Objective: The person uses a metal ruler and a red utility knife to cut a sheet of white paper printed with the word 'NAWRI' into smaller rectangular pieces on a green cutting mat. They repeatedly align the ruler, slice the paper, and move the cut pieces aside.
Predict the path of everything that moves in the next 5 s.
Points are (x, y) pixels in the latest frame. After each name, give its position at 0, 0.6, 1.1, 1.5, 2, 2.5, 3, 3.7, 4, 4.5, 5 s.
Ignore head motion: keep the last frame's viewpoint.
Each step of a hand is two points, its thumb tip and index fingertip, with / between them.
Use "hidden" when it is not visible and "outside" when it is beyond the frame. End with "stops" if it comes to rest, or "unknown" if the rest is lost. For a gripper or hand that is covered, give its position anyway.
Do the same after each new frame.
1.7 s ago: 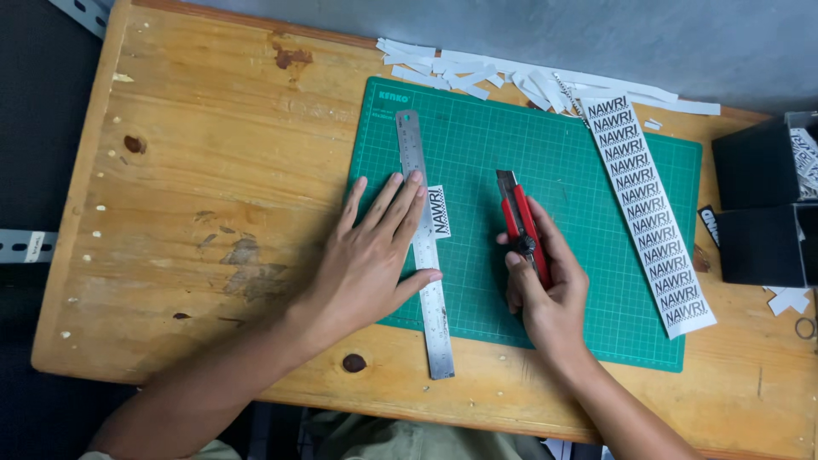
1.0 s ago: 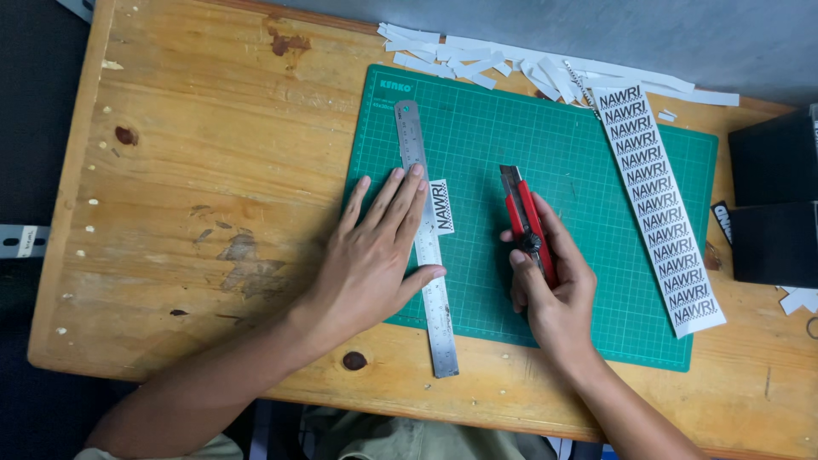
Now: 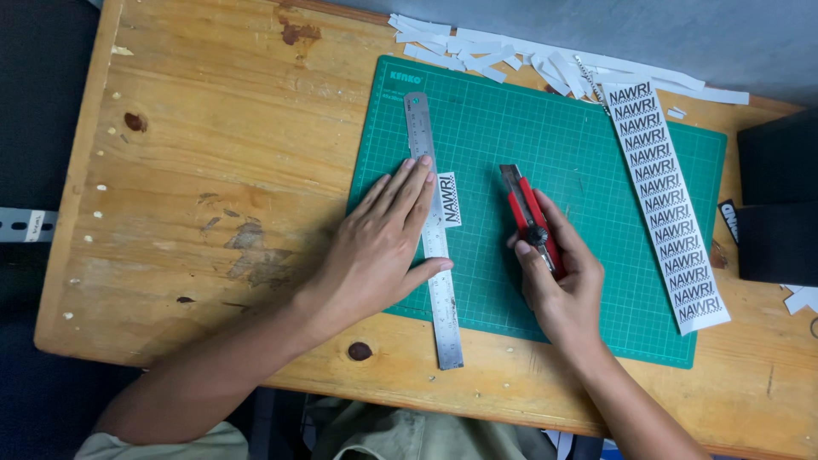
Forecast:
red utility knife: (532, 222) (470, 220) (461, 217) (457, 236) (495, 272) (509, 227) (507, 229) (558, 221) (658, 191) (805, 209) (791, 196)
small white NAWRI label: (449, 199) (449, 199) (449, 199) (449, 199) (449, 199) (448, 199) (452, 196) (507, 163) (676, 109) outside outside
left hand: (454, 266)/(433, 177) (447, 272)/(431, 178) (444, 272)/(430, 180) (447, 272)/(432, 181) (451, 268)/(436, 178) (449, 270)/(448, 195) (449, 270)/(461, 196) (468, 225)/(522, 166) (556, 149)/(683, 109) (752, 171)/outside (750, 132)/outside
right hand: (521, 245)/(540, 192) (467, 245)/(469, 186) (462, 244)/(458, 186) (468, 276)/(453, 215) (493, 300)/(484, 233) (510, 248)/(497, 207) (507, 248)/(496, 212) (549, 240)/(559, 184) (636, 209)/(681, 158) (794, 206)/outside (774, 200)/(816, 181)

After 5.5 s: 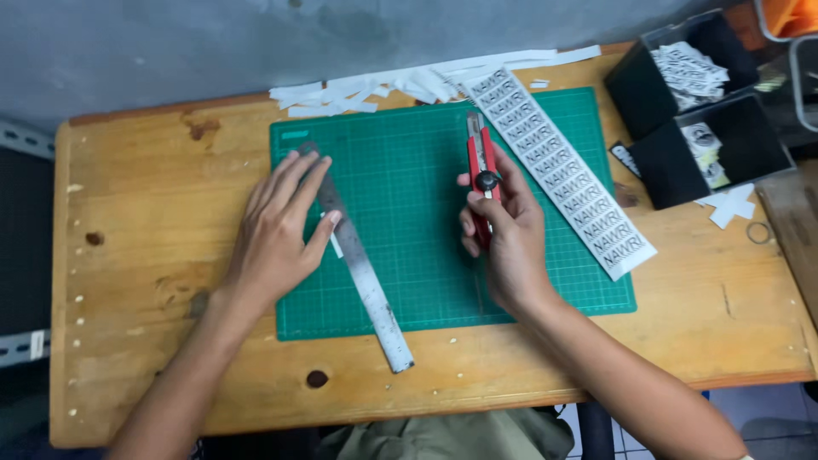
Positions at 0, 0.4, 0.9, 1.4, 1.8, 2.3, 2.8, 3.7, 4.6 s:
metal ruler: (354, 256) (364, 254) (427, 244) (416, 252) (404, 258) (402, 258) (403, 255) (407, 255) (413, 254)
red utility knife: (483, 174) (472, 177) (475, 172) (463, 177) (455, 179) (454, 181) (424, 217) (435, 225) (460, 205)
small white NAWRI label: (335, 238) (335, 238) (382, 222) (363, 222) (363, 222) (363, 222) (363, 206) (381, 207) (399, 203)
left hand: (334, 214)/(331, 160) (338, 233)/(328, 179) (417, 219)/(408, 165) (415, 246)/(378, 178) (421, 263)/(395, 207) (412, 256)/(377, 177) (409, 264)/(361, 176) (405, 266)/(362, 175) (408, 273)/(375, 186)
right hand: (469, 197)/(488, 142) (459, 200)/(477, 145) (463, 196)/(478, 139) (454, 203)/(466, 145) (449, 207)/(457, 149) (444, 208)/(454, 150) (422, 230)/(418, 196) (443, 234)/(425, 214) (465, 216)/(452, 188)

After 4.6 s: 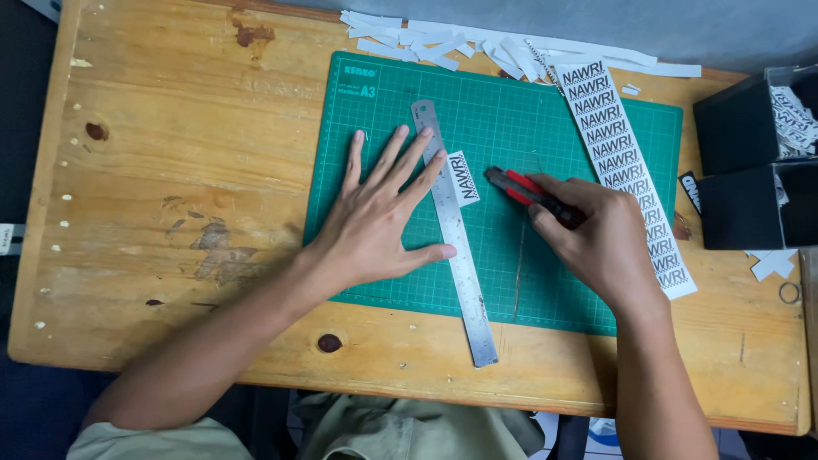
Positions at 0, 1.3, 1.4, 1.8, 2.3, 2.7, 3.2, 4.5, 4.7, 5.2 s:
red utility knife: (532, 197) (522, 167) (520, 167) (519, 168) (517, 169) (516, 169) (515, 169) (468, 185) (466, 182) (462, 179)
left hand: (456, 253)/(446, 152) (469, 239)/(447, 144) (471, 238)/(451, 146) (468, 239)/(454, 181) (468, 238)/(454, 185) (468, 239)/(454, 186) (474, 243)/(452, 188) (469, 242)/(452, 188) (466, 243)/(447, 194) (467, 247)/(442, 190)
right hand: (535, 209)/(527, 176) (516, 178)/(522, 146) (516, 179)/(522, 147) (514, 178)/(518, 146) (512, 180)/(518, 148) (511, 180)/(518, 149) (511, 179)/(515, 149) (466, 203)/(465, 152) (470, 199)/(456, 150) (476, 205)/(458, 154)

